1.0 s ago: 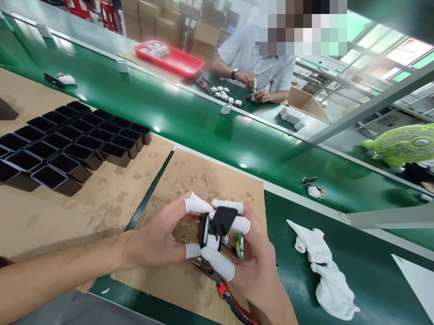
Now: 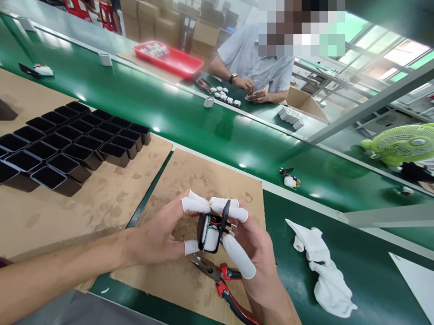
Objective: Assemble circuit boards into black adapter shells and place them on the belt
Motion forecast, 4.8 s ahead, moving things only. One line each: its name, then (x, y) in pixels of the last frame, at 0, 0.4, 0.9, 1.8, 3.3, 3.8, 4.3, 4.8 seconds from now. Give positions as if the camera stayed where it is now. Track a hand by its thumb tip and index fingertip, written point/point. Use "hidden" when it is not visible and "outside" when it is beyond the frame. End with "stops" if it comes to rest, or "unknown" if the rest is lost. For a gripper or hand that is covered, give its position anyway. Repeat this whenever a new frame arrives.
black adapter shell: (206, 233) (202, 226) (201, 220) (206, 209) (200, 207) (195, 196) (198, 204) (196, 208)
circuit board with black plug cap: (212, 235) (209, 227) (211, 222) (219, 195) (199, 186) (191, 178) (196, 185) (191, 184)
black tweezers: (227, 246) (227, 246) (227, 246) (227, 246) hidden (209, 226) (255, 239) (239, 239)
left hand: (204, 244)/(216, 212) (202, 237)/(214, 210) (203, 238)/(208, 206) (207, 221)/(205, 198) (214, 235)/(198, 198) (209, 220)/(190, 189) (211, 229)/(194, 197) (208, 223)/(193, 199)
right hand: (217, 235)/(214, 203) (195, 244)/(205, 204) (197, 238)/(213, 199) (217, 220)/(224, 201) (204, 225)/(206, 194) (214, 230)/(220, 236) (235, 220)/(224, 208) (222, 225)/(212, 225)

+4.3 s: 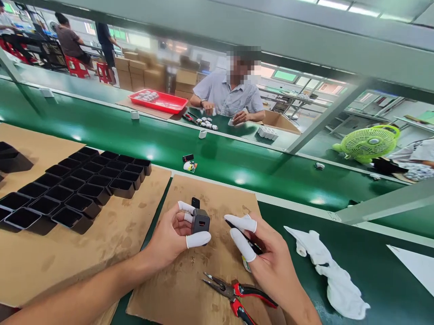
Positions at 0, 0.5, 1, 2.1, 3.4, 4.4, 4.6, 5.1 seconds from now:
black adapter shell: (200, 221) (199, 226) (199, 227) (195, 221) (192, 214) (198, 225) stops
circuit board with black plug cap: (196, 205) (192, 205) (190, 204) (188, 197) (188, 196) (196, 206) (197, 206) (191, 201)
black tweezers: (250, 242) (239, 245) (236, 246) (226, 245) (230, 239) (235, 246) (235, 247) (230, 246)
left hand: (214, 241)/(195, 217) (211, 239)/(195, 218) (209, 240)/(194, 218) (198, 227)/(195, 212) (204, 225)/(192, 205) (209, 238)/(199, 217) (210, 239)/(201, 218) (204, 232)/(199, 212)
right hand: (232, 230)/(222, 220) (222, 237)/(215, 238) (220, 237)/(221, 253) (208, 233)/(199, 234) (215, 234)/(210, 240) (220, 241)/(223, 257) stops

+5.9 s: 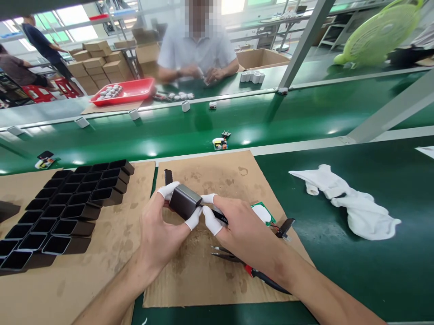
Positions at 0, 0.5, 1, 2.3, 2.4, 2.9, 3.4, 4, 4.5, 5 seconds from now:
black adapter shell: (184, 201) (184, 202) (182, 203) (186, 197) (186, 196) (207, 199) (158, 253) (173, 260) (171, 261) (167, 279)
circuit board with black plug cap: (169, 180) (167, 180) (165, 180) hidden hidden (193, 196) (159, 253) (174, 255) (173, 255) (170, 279)
black tweezers: (218, 215) (217, 215) (214, 218) (224, 189) (224, 195) stops
left hand: (194, 206)/(182, 188) (191, 206)/(180, 187) (189, 207)/(178, 188) (201, 212)/(188, 189) (201, 211)/(188, 188) (177, 208)/(188, 187) (175, 266)/(153, 230) (167, 277)/(171, 247) (171, 278)/(173, 245) (168, 286)/(170, 250)
right hand: (208, 212)/(204, 222) (205, 211)/(212, 225) (202, 212)/(211, 226) (222, 191)/(217, 189) (217, 193)/(215, 189) (210, 208)/(203, 187) (179, 273)/(161, 231) (183, 276)/(173, 262) (179, 271)/(174, 246) (176, 270)/(177, 250)

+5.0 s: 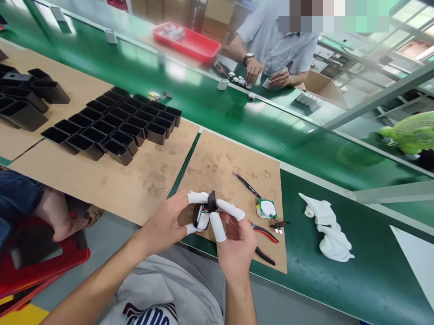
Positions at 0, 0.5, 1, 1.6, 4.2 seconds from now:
black adapter shell: (201, 217) (202, 218) (201, 215) (204, 211) (210, 218)
circuit board with black plug cap: (203, 218) (204, 219) (203, 215) (206, 209) (213, 217)
right hand: (212, 214)/(216, 203) (215, 218)/(217, 204) (200, 221)/(210, 202) (203, 214)/(210, 202) (215, 239)/(219, 230)

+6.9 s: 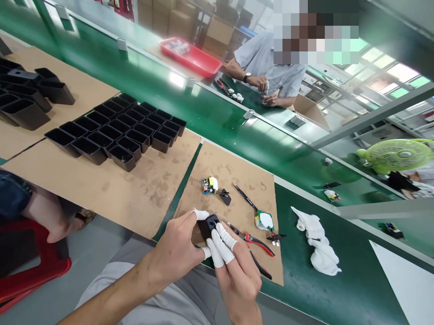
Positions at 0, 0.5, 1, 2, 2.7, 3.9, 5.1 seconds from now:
black adapter shell: (207, 228) (211, 228) (211, 231) (248, 247) (235, 234) (253, 125) (253, 125)
circuit board with black plug cap: (212, 222) (212, 221) (212, 223) hidden (226, 224) hidden hidden
circuit board with black plug cap: (210, 186) (210, 186) (210, 186) (210, 186) (210, 186) (212, 190) (212, 202)
circuit board with black plug cap: (332, 194) (332, 194) (332, 194) (332, 194) (332, 194) (332, 194) (250, 152)
left hand: (201, 240)/(212, 221) (201, 237)/(212, 221) (199, 237)/(212, 220) (210, 245)/(201, 213) (198, 230)/(197, 218) (194, 215)/(195, 203) (253, 154)/(251, 147)
right hand: (220, 246)/(214, 233) (218, 246)/(219, 234) (215, 243)/(219, 229) (247, 247)/(237, 231) (225, 244)/(222, 233) (203, 199)/(216, 188) (206, 205)/(220, 197)

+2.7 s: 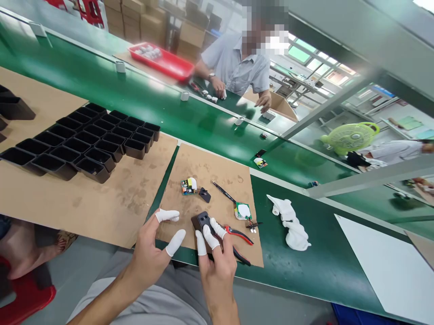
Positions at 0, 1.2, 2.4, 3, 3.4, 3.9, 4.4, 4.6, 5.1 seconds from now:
black adapter shell: (202, 226) (217, 124) stops
circuit board with black plug cap: (189, 186) (191, 189) (193, 200) (229, 187) (231, 178) (228, 179) (223, 193) (225, 207) (226, 212)
circuit board with black plug cap: (260, 162) (260, 162) (226, 148) (222, 181) (194, 191) stops
black adapter shell: hidden hidden hidden hidden (124, 147) (158, 168) (185, 194) (194, 200) (196, 204)
left hand: (177, 229)/(176, 218) (171, 215)/(173, 204) (228, 150)/(226, 143) (207, 192)/(228, 180) (137, 152)/(135, 144) (158, 177)/(156, 178) (185, 205)/(186, 183) (191, 209)/(198, 184) (192, 213)/(201, 181)
right hand: (204, 238)/(199, 228) (182, 199)/(194, 186) (185, 204)/(199, 194) (212, 180)/(217, 169) (219, 183)/(223, 168) (218, 182)/(226, 167) (229, 205)/(230, 177) (237, 227)/(231, 188) (235, 237)/(221, 190)

